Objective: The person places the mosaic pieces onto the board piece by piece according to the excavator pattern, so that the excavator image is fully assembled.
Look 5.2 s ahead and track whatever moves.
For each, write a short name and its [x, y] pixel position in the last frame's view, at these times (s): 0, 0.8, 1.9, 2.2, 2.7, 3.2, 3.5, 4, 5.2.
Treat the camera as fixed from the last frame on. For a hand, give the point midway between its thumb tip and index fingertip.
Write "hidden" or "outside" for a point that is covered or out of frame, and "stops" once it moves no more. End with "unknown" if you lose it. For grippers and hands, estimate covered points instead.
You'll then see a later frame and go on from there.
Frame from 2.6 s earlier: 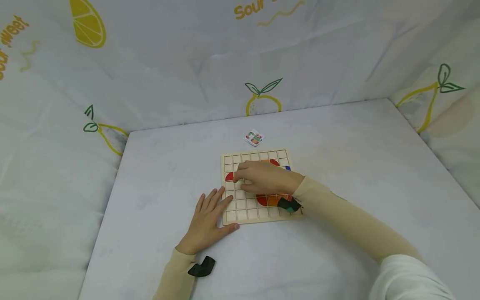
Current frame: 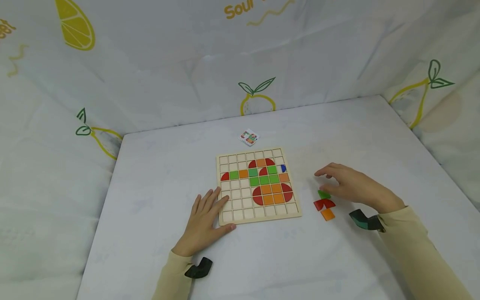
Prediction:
green square tile: [324, 194] [322, 193] [311, 177] [289, 165] [252, 163] [230, 168] [228, 175] [226, 184] [224, 184]
right hand: [324, 185] [325, 192] [316, 179] [294, 169] [256, 167] [234, 172] [230, 178] [228, 187] [233, 181]

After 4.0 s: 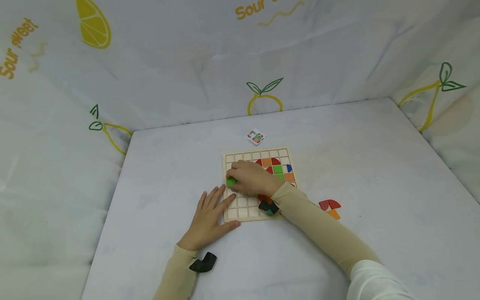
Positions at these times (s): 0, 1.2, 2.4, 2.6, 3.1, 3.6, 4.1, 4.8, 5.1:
orange square tile: [334, 214] [334, 214] [334, 214] [334, 214] [334, 214] [334, 214] [328, 211] [313, 186] [311, 182]
red quarter-circle tile: [324, 205] [324, 205] [324, 205] [324, 205] [324, 205] [324, 205] [323, 207] [306, 192] [306, 192]
right hand: [234, 185] [239, 180] [271, 171] [286, 175] [313, 185] [331, 210] [331, 215] [316, 190] [313, 186]

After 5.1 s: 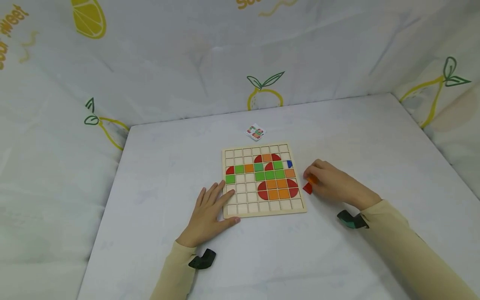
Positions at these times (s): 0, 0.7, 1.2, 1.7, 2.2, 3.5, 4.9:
orange square tile: [312, 179] [304, 170] [270, 180] [268, 179] [264, 178] [230, 188] [230, 188]
right hand: [314, 183] [305, 175] [286, 173] [270, 184] [264, 183] [232, 191] [275, 173]

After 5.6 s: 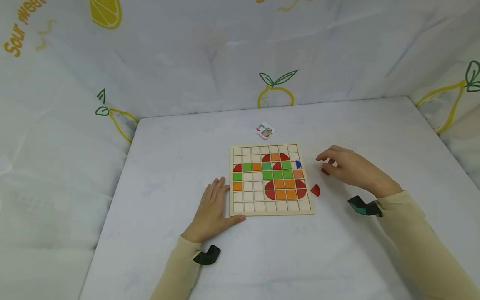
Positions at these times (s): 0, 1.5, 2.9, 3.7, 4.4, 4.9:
red quarter-circle tile: [325, 171] [318, 169] [267, 164] [238, 190] [237, 195] [239, 195]
right hand: [326, 165] [326, 170] [271, 169] [239, 194] [239, 199] [240, 199]

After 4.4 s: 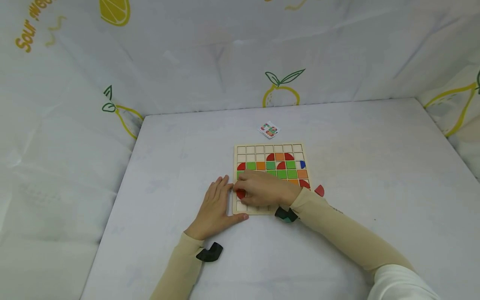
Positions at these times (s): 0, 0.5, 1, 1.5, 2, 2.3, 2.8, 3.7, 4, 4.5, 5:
red quarter-circle tile: [319, 191] [319, 191] [319, 191] [319, 191] [319, 191] [319, 191] [321, 192] [319, 178] [304, 167] [266, 176] [251, 193]
right hand: [242, 198] [244, 198] [254, 192] [297, 186] [324, 186] [327, 189] [326, 196] [325, 181] [312, 170] [273, 178] [257, 192]

